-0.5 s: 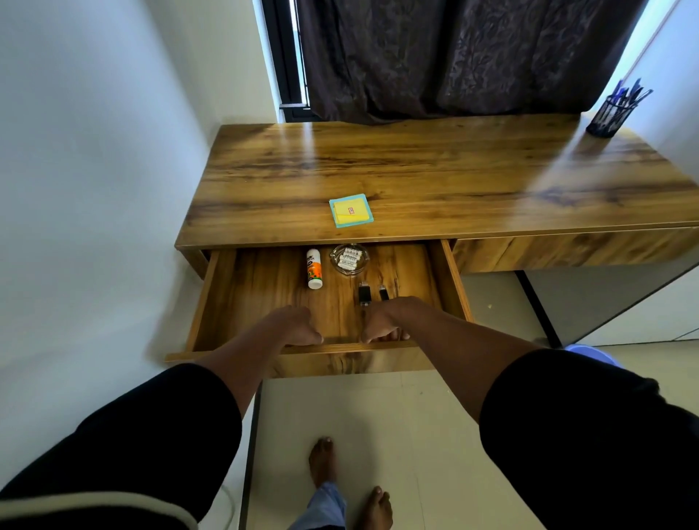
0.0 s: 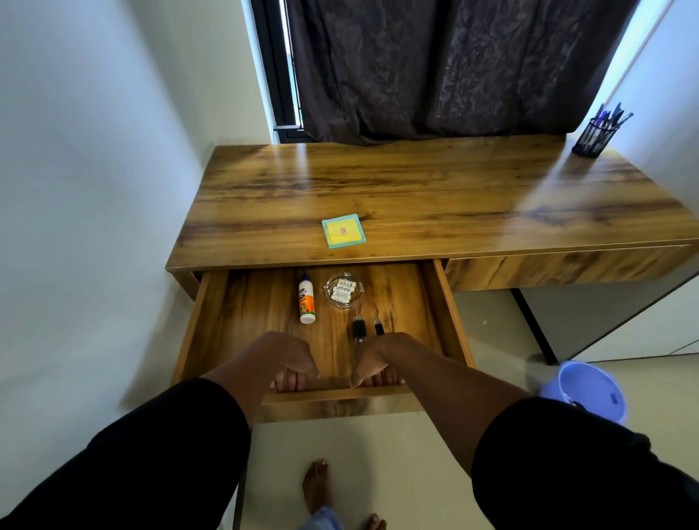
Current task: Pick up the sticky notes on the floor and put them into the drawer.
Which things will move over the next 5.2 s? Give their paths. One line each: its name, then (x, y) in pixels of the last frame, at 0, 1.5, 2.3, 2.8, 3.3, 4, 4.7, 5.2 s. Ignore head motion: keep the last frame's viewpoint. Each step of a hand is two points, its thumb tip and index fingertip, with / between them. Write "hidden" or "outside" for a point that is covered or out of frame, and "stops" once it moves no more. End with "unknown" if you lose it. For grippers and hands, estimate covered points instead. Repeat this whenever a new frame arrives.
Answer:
yellow and blue sticky notes: (343, 231) (338, 216) (336, 212) (325, 240) (321, 341) (314, 361) (301, 245) (301, 245)
wooden desk drawer: (324, 341) (323, 339) (323, 339) (323, 339) (323, 339) (323, 339) (322, 337) (321, 316)
left hand: (317, 378)/(302, 394) (337, 238)/(332, 226) (329, 238)/(330, 228) (321, 251)/(317, 255) (318, 351)/(307, 347) (330, 383)/(319, 358) (318, 396)/(311, 322) (319, 355)/(301, 278)
right hand: (354, 383)/(370, 386) (343, 233)/(365, 224) (340, 231)/(361, 220) (329, 255)/(342, 247) (336, 351)/(347, 337) (325, 373)/(334, 361) (338, 395)/(333, 334) (337, 353)/(348, 275)

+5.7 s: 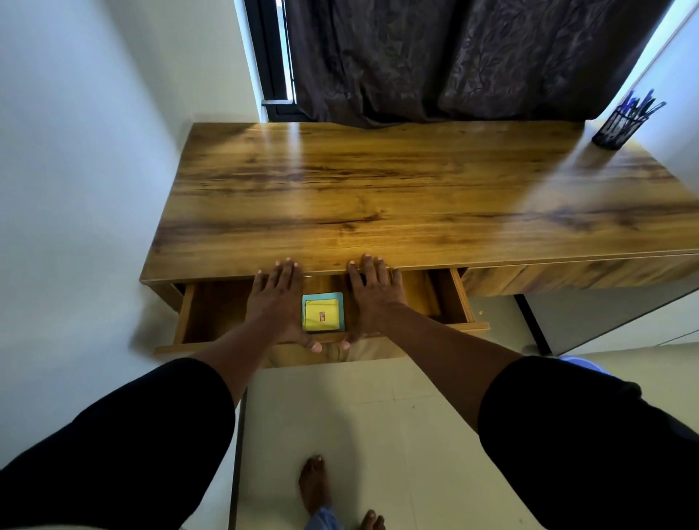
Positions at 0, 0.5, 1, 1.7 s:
wooden desk drawer: (324, 319) (323, 306) (324, 294) (321, 290)
left hand: (324, 347)/(296, 262) (319, 316)/(299, 257) (320, 285)/(303, 273) (314, 283)/(300, 278)
right hand: (344, 343)/(356, 259) (340, 313)/(350, 267) (337, 285)/(350, 258) (339, 280)/(351, 258)

